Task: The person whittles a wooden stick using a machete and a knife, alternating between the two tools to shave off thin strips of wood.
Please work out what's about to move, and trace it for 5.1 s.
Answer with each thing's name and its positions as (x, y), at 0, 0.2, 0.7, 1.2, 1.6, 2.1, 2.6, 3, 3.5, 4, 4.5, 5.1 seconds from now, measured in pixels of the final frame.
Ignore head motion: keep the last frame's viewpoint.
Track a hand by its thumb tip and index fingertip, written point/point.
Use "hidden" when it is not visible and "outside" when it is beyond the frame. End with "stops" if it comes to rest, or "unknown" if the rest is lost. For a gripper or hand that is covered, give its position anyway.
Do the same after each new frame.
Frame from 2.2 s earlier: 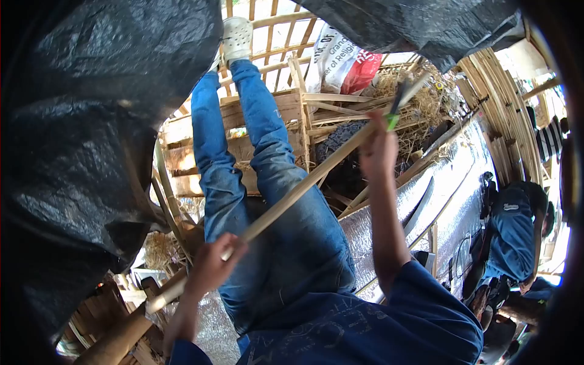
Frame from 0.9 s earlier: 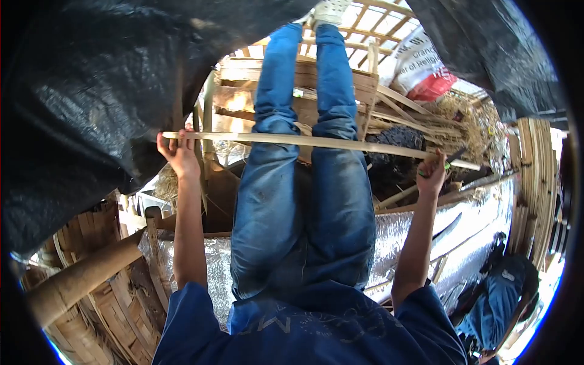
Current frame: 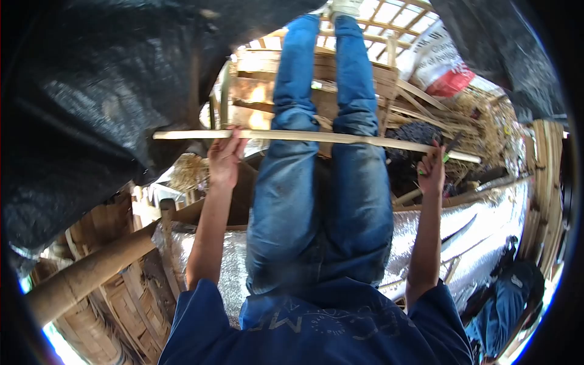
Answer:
long flat bamboo stick: (318, 137) (331, 138) (340, 136) (328, 136) (334, 137) (347, 136) (343, 137) (341, 136) (338, 137) stops
small green-handled knife: (447, 151) (448, 145) (451, 150) (443, 150) (433, 161) (417, 153) (452, 148) (415, 145) (405, 148) (421, 146) (442, 150) (393, 142)
left hand: (235, 134)/(233, 126) (228, 134)/(231, 128) (198, 138)/(204, 131) (303, 133)/(300, 126) (313, 136)/(315, 128) (352, 139)/(354, 133) (351, 141)/(349, 135) stops
right hand: (444, 147)/(433, 142) (444, 149)/(433, 146) (439, 147)/(440, 156) (432, 150)/(431, 158) (436, 165)/(435, 168) (422, 160)/(417, 165) (454, 149)/(451, 158) (421, 148)/(417, 160) (409, 153)/(406, 164) (423, 153)/(418, 165) (442, 152)/(435, 162) (397, 149)/(393, 159)

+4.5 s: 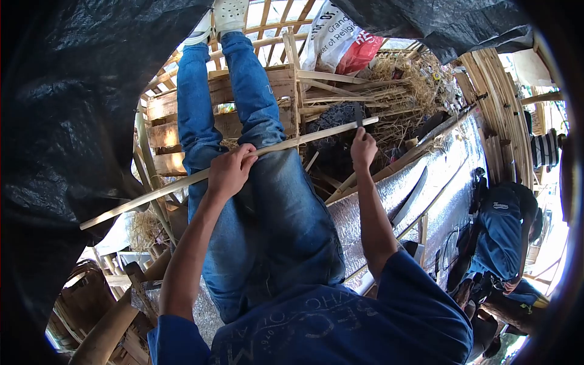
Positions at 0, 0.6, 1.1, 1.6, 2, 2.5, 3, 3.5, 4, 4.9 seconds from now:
long flat bamboo stick: (241, 158) (239, 156) (250, 157) (242, 159) (240, 158) (225, 164) (254, 153) (257, 153) (263, 152) (258, 155)
small green-handled knife: (360, 124) (303, 138) (310, 140) (344, 127) (345, 122) (337, 127) (328, 131) (353, 130) (292, 151) (352, 111)
left hand: (256, 156)/(253, 151) (255, 155)/(252, 151) (255, 160)/(253, 158) (256, 157)/(255, 155) (258, 154)/(255, 152) (220, 170)/(214, 157) (257, 156)/(255, 152) (262, 155)/(258, 156) (264, 154)/(258, 156) (265, 146)/(252, 168)
right hand: (361, 126)/(357, 138) (308, 144)/(310, 154) (317, 145)/(319, 157) (346, 129)/(343, 141) (346, 125)/(342, 138) (341, 129)/(341, 144) (328, 137)/(326, 146) (355, 133)/(348, 150) (297, 157)/(299, 165) (353, 115)/(349, 129)

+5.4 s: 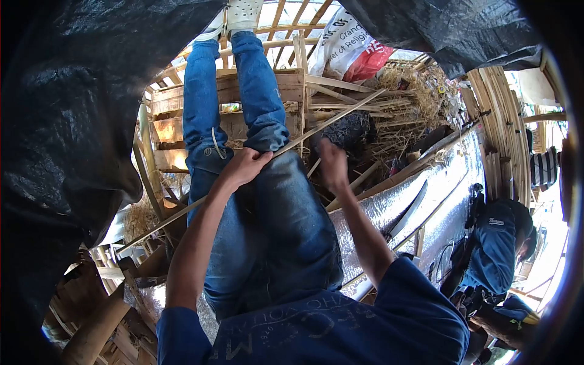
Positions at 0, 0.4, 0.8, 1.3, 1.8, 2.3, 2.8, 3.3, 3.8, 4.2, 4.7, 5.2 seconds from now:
long flat bamboo stick: (261, 162) (261, 164) (255, 166) (248, 191) (244, 194) (246, 194) (261, 178) (289, 131) (283, 118) (300, 160) (259, 193) (257, 184)
small green-handled knife: (324, 139) (285, 151) (332, 123) (367, 117) (319, 143) (347, 122) (364, 129) (314, 128) (302, 167) (350, 132) (384, 138) (354, 138)
left hand: (272, 153)/(258, 173) (271, 152)/(261, 168) (269, 151)/(259, 166) (212, 212)/(204, 233) (218, 212)/(208, 234) (221, 212)/(207, 233) (237, 197)/(224, 217) (249, 188)/(245, 188) (223, 219)/(228, 223) (264, 206)/(264, 200) (149, 225)/(143, 229) (196, 208)/(188, 199)
right hand: (325, 139)/(320, 158) (307, 147)/(305, 165) (334, 126)/(329, 143) (369, 119)/(365, 133) (324, 146)/(324, 161) (350, 126)/(345, 143) (367, 133)/(359, 147) (319, 149)/(319, 142) (310, 183)/(319, 174) (360, 117)/(342, 131) (384, 131)/(374, 137) (354, 141)/(339, 146)

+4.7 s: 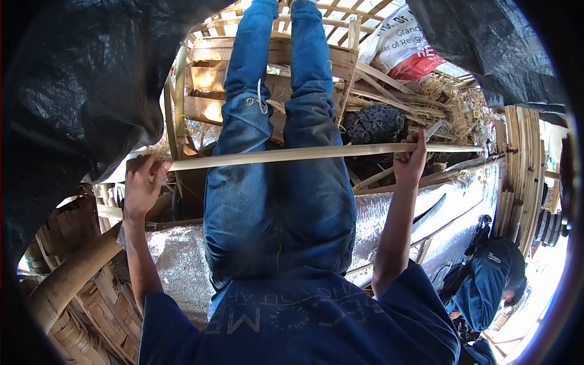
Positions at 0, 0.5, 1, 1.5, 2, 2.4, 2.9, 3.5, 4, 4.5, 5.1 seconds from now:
long flat bamboo stick: (297, 154) (295, 145) (284, 151) (246, 149) (258, 145) (224, 127) (128, 151) (82, 74) (116, 23) (150, 200) (400, 180)
small green-handled knife: (423, 138) (398, 128) (385, 134) (399, 142) (415, 145) (420, 122) (333, 110) (357, 126) (362, 143) (402, 201) (363, 283)
left hand: (168, 163)/(159, 167) (225, 155)/(218, 144) (275, 160)/(276, 157) (132, 150)/(116, 157) (121, 154)/(122, 140) (41, 212)/(37, 182) unknown
right hand: (425, 131)/(415, 134) (397, 131)/(382, 132) (384, 137)/(365, 140) (399, 142)/(386, 143) (417, 144)/(408, 149) (428, 117)/(413, 113) (343, 92)/(327, 102) (364, 115)/(346, 122) (369, 131)/(354, 136) (399, 209)/(391, 212) (360, 287)/(359, 287)

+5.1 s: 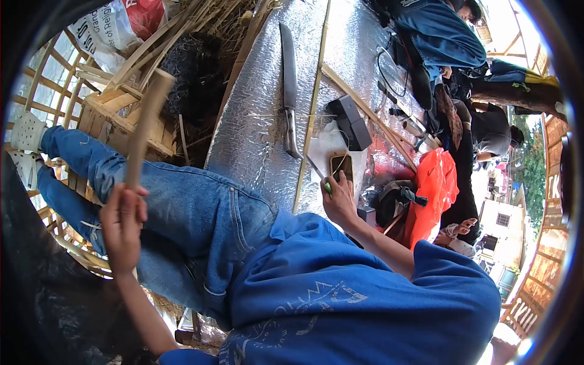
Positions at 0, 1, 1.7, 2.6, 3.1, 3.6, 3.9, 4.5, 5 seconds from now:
long flat bamboo stick: (137, 160) (169, 174) (210, 239) (165, 284) (159, 273) (160, 270) (160, 274) (166, 270) (163, 267)
small green-handled knife: (321, 177) (200, 97) (145, 45) (83, 279) (77, 264) (83, 241) (81, 252) (83, 236) (87, 231)
left hand: (126, 188)/(144, 196) (168, 166)/(182, 176) (189, 302)/(224, 301) (144, 264)/(159, 269) (146, 267)/(165, 274) (149, 264)/(163, 269) (148, 267)/(163, 274) (154, 261)/(169, 269) (150, 259)/(166, 265)
right hand: (322, 185)/(325, 182) (182, 113)/(184, 106) (183, 40)/(195, 48) (143, 229)/(155, 216) (152, 223)/(168, 206) (136, 200)/(153, 182) (143, 212)/(160, 193) (146, 206)/(163, 185) (141, 189)/(156, 167)

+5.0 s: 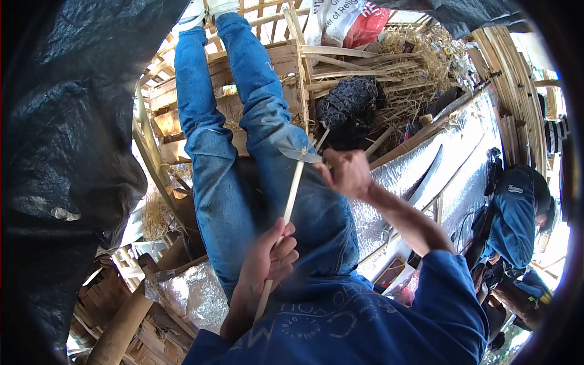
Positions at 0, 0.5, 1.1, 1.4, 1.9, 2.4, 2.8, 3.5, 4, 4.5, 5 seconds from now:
long flat bamboo stick: (283, 233) (280, 233) (288, 235) (292, 231) (292, 238) (296, 237) (296, 237) (290, 235) (300, 232) (310, 237) (299, 236)
small green-handled knife: (310, 158) (312, 158) (405, 192) (401, 193) (401, 193) (401, 193) (401, 193) (401, 193) (401, 193) (401, 193) (354, 183)
long dark machete: (425, 181) (425, 181) (425, 181) (425, 181) (431, 188) (280, 199) (329, 130) (428, 173) (423, 176) (412, 174) (418, 171)
left hand: (277, 217)/(287, 234) (275, 218)/(283, 235) (283, 220)/(288, 237) (284, 220)/(290, 234) (290, 219)/(295, 237) (291, 227)/(297, 246) (291, 224)/(298, 245) (283, 219)/(289, 242) (293, 218)/(299, 245) (303, 234)/(307, 255) (289, 231)/(295, 253)
right hand: (315, 164)/(335, 163) (314, 165)/(336, 167) (399, 205)/(403, 199) (393, 214)/(412, 206) (415, 203)/(412, 211) (369, 228)/(366, 221) (388, 205)/(383, 199) (409, 202)/(415, 206) (379, 196)/(396, 191) (391, 195)/(394, 192) (346, 190)/(351, 185)

